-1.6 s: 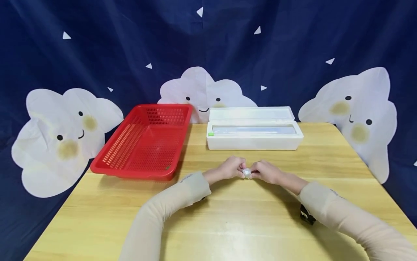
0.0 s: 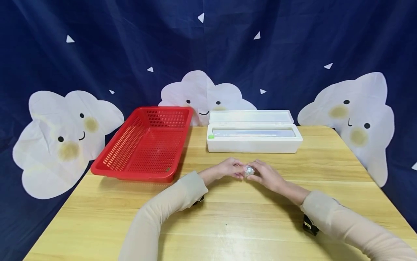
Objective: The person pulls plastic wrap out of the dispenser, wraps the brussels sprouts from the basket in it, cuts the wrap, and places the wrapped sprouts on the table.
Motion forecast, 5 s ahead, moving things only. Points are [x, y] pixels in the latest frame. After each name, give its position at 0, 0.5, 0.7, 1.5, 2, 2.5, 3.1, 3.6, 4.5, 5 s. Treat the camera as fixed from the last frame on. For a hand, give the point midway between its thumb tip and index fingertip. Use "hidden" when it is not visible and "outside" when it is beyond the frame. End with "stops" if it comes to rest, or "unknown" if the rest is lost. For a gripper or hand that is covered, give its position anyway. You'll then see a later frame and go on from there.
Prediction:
plastic-wrapped brussels sprout: [249, 171] [260, 163] [266, 163] [300, 163] [310, 162] stops
left hand: [245, 171] [239, 160] [236, 159] [234, 164] [232, 166] [232, 166] [232, 166] [230, 164] [226, 139] [214, 122]
right hand: [247, 173] [258, 163] [265, 162] [301, 162] [310, 162] [309, 162] [307, 162] [309, 159] [299, 140] [300, 133]

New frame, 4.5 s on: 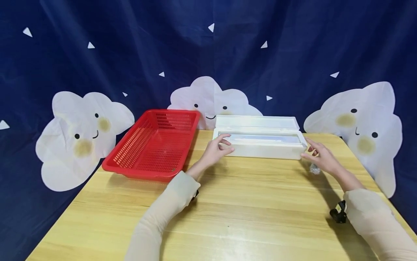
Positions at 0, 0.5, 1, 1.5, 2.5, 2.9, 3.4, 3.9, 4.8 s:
left hand: [232, 142] [220, 125] [219, 126] [224, 132] [230, 138] [230, 137] [226, 137] [225, 131] [223, 128]
right hand: [304, 146] [305, 139] [301, 138] [299, 139] [298, 132] [298, 129] [298, 129] [297, 129] [293, 131]

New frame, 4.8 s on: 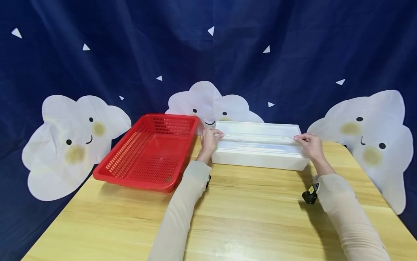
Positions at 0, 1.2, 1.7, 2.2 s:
clear plastic wrap sheet: [259, 141] [261, 130] [263, 125] [266, 121]
left hand: [222, 134] [221, 113] [220, 107] [221, 100]
right hand: [296, 138] [304, 120] [310, 113] [315, 104]

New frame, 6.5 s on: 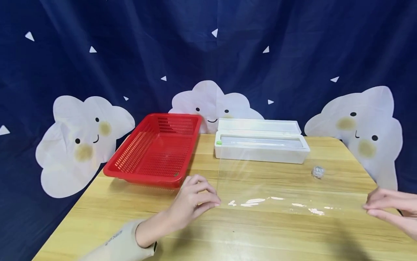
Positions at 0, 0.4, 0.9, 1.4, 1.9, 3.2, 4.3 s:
clear plastic wrap sheet: [274, 180] [270, 188] [266, 193] stops
left hand: [220, 206] [218, 226] [218, 236] [216, 242] [215, 245] [202, 201] [168, 163]
right hand: [370, 212] [348, 239] [328, 252] [324, 245] [319, 230] [314, 232] [315, 232]

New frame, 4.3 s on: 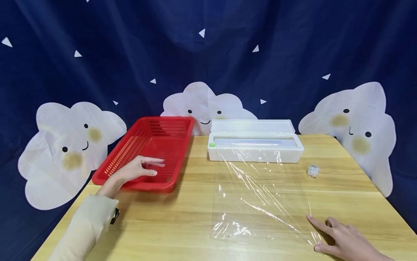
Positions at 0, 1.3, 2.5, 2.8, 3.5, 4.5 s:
green brussels sprout: hidden hidden hidden [166, 180] [167, 151] [235, 186]
left hand: [159, 168] [166, 184] [166, 186] [165, 181] [163, 150] [235, 185]

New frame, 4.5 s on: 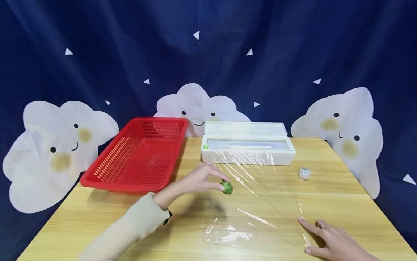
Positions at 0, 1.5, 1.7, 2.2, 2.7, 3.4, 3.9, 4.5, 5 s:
green brussels sprout: [227, 188] [259, 215] [258, 215] [253, 216] stops
left hand: [228, 187] [258, 215] [257, 216] [250, 219] [229, 224] [207, 237] [207, 238] [205, 236] [209, 240]
right hand: [302, 236] [301, 236] [302, 236] [302, 236] [302, 236] [303, 234] [309, 230] [309, 251] [310, 251]

